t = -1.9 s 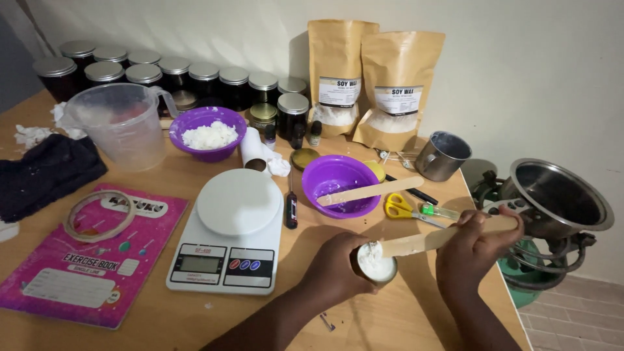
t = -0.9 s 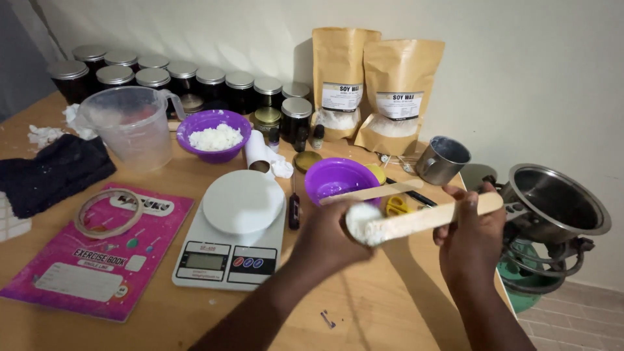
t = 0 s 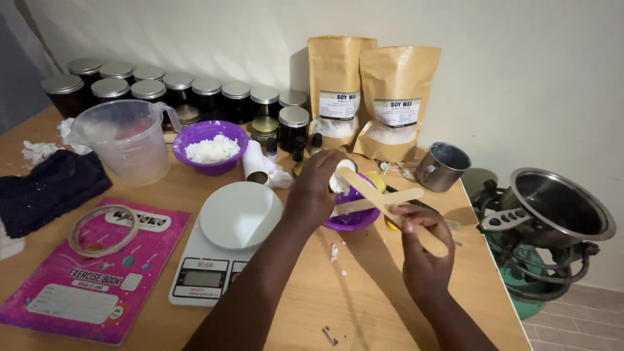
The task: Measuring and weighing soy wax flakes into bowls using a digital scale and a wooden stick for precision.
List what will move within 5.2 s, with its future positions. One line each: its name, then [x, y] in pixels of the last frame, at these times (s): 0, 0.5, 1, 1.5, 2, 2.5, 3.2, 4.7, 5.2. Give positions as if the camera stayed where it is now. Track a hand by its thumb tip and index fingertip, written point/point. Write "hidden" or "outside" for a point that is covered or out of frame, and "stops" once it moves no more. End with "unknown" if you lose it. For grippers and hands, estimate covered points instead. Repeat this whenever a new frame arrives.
small jar of white wax: [341, 176] [348, 170] [348, 174] [352, 174] [351, 176] [392, 248] [404, 291] stops
flat wooden stick: [393, 212] [396, 217] [400, 219] [395, 220] [393, 221] [461, 224] [443, 247] stops
left hand: [320, 191]/[346, 155] [316, 181]/[351, 156] [319, 180]/[354, 159] [322, 181]/[356, 159] [321, 182]/[355, 159] [407, 277]/[394, 230] [327, 270]/[337, 253] [344, 185]/[343, 189] [334, 189]/[341, 184]
right hand: [409, 219]/[406, 226] [410, 226]/[412, 234] [414, 223]/[416, 229] [403, 224]/[406, 229] [398, 228]/[399, 223] [496, 199]/[490, 203] [456, 217]/[451, 221] stops

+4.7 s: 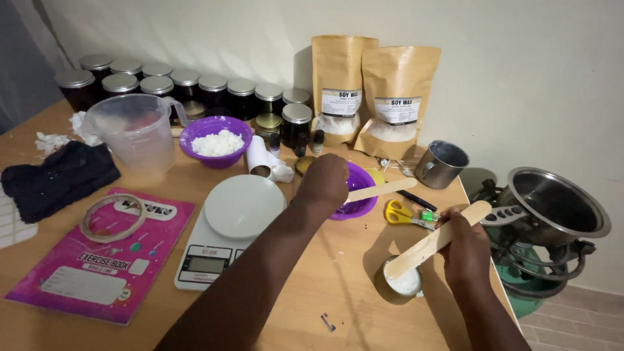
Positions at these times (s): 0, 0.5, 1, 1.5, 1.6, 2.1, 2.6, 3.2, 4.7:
small jar of white wax: [400, 280] [400, 280] [400, 280] [400, 280] [400, 280] [400, 280] [400, 280] [400, 280] [379, 266]
flat wooden stick: [438, 240] [438, 239] [439, 238] [440, 239] [441, 239] [442, 238] [441, 238] [440, 239] [451, 232]
left hand: [343, 179]/[342, 183] [334, 182]/[341, 178] [331, 199]/[341, 186] [331, 254]/[340, 238] [327, 250]/[335, 233] [338, 258]/[350, 254] [331, 263]/[343, 264] [342, 185]/[338, 168] [396, 300]/[370, 227]
right hand: [455, 210]/[444, 215] [455, 209]/[444, 214] [455, 209]/[444, 214] [458, 210]/[446, 215] [457, 210]/[446, 215] [455, 210]/[450, 215] [455, 210]/[450, 214] [453, 209]/[448, 215] [482, 209]/[466, 211]

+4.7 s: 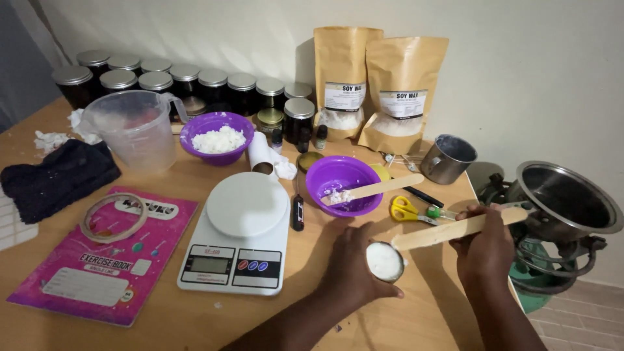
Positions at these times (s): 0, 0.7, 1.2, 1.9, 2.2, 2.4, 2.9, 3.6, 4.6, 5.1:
small jar of white wax: [384, 263] [375, 249] stops
flat wooden stick: [458, 229] [477, 229] [474, 231] [455, 219] [451, 228] [447, 227] [456, 226] [449, 230] [411, 222] [385, 222]
left hand: [402, 299]/[375, 224] [388, 277]/[361, 219] [386, 275]/[370, 231] [390, 269]/[367, 231] [383, 282]/[368, 226] [387, 278]/[367, 228] [384, 275]/[371, 228] [384, 273]/[370, 233] stops
right hand: [491, 206]/[475, 208] [511, 209]/[487, 214] [509, 208]/[487, 212] [485, 199]/[470, 207] [482, 201]/[475, 202] [486, 209]/[481, 201] [488, 217]/[488, 204] [485, 211]/[478, 212] [454, 200]/[443, 215] [428, 216]/[427, 213]

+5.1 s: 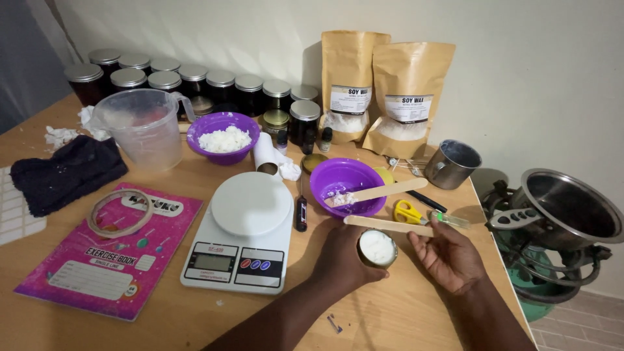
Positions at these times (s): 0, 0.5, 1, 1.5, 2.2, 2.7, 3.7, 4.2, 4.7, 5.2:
flat wooden stick: [389, 226] [388, 243] [415, 248] [427, 227] [442, 235] [461, 226] [445, 250] [473, 239] [461, 236] [440, 239]
left hand: [389, 278]/[375, 239] [389, 277]/[379, 237] [387, 279]/[374, 239] [389, 278]/[366, 229] [386, 275]/[374, 237] [378, 281]/[373, 227] [389, 284]/[378, 235] stops
right hand: [432, 221]/[431, 218] [422, 231]/[422, 228] [446, 236]/[444, 228] [455, 221]/[451, 217] [465, 227]/[459, 223] [491, 210]/[486, 213] [475, 231]/[437, 249] [518, 216]/[504, 222] [505, 214]/[496, 221] [479, 220]/[469, 222]

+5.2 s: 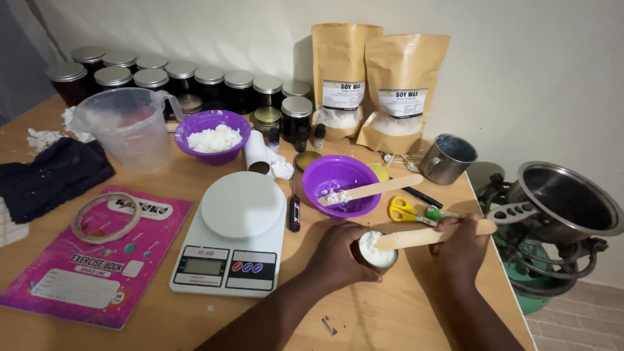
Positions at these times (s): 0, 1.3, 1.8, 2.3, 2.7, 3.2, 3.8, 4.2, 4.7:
small jar of white wax: [374, 252] [377, 250] [378, 250] [363, 204] [322, 162] [338, 172] stops
flat wooden stick: [435, 235] [447, 235] [432, 236] [449, 197] [391, 195] [406, 197] [408, 194] [405, 197] [421, 197]
left hand: [381, 283]/[376, 235] [382, 282]/[373, 233] [387, 279]/[372, 230] [374, 231]/[366, 190] [315, 178]/[325, 145] [337, 192]/[338, 156] [336, 177]/[350, 148] [314, 168]/[353, 153] [352, 187]/[328, 160]
right hand: [475, 215]/[464, 217] [485, 211]/[472, 217] [466, 221]/[459, 223] [490, 194]/[487, 195] [422, 203]/[405, 196] [439, 203]/[427, 200] [438, 199]/[426, 198] [423, 203]/[418, 213] [453, 190]/[428, 195]

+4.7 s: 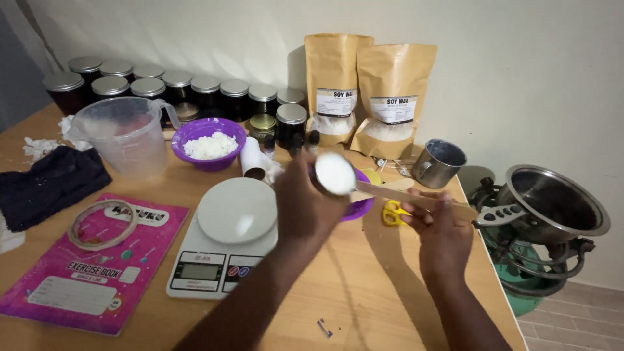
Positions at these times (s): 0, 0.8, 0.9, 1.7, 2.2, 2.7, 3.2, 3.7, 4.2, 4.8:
small jar of white wax: [332, 175] [370, 259] stops
flat wooden stick: [414, 200] [454, 225] [456, 227] [434, 234] [413, 237] [444, 229] [439, 225] [446, 225] [459, 226] [453, 230]
left hand: [347, 191]/[324, 165] [374, 292]/[370, 245] [376, 288]/[366, 244] [377, 288]/[365, 237] [376, 285]/[372, 238] [372, 285]/[370, 237] [375, 284]/[370, 225] [383, 289]/[369, 233] [381, 287]/[366, 237] [381, 290]/[365, 237]
right hand: [445, 193]/[421, 198] [501, 199]/[489, 196] [498, 199]/[493, 194] [473, 210]/[467, 214] [424, 228]/[430, 224] [485, 207]/[479, 205] [479, 203]/[471, 200] [490, 204]/[484, 198] [506, 205]/[497, 197] [494, 209]/[494, 202]

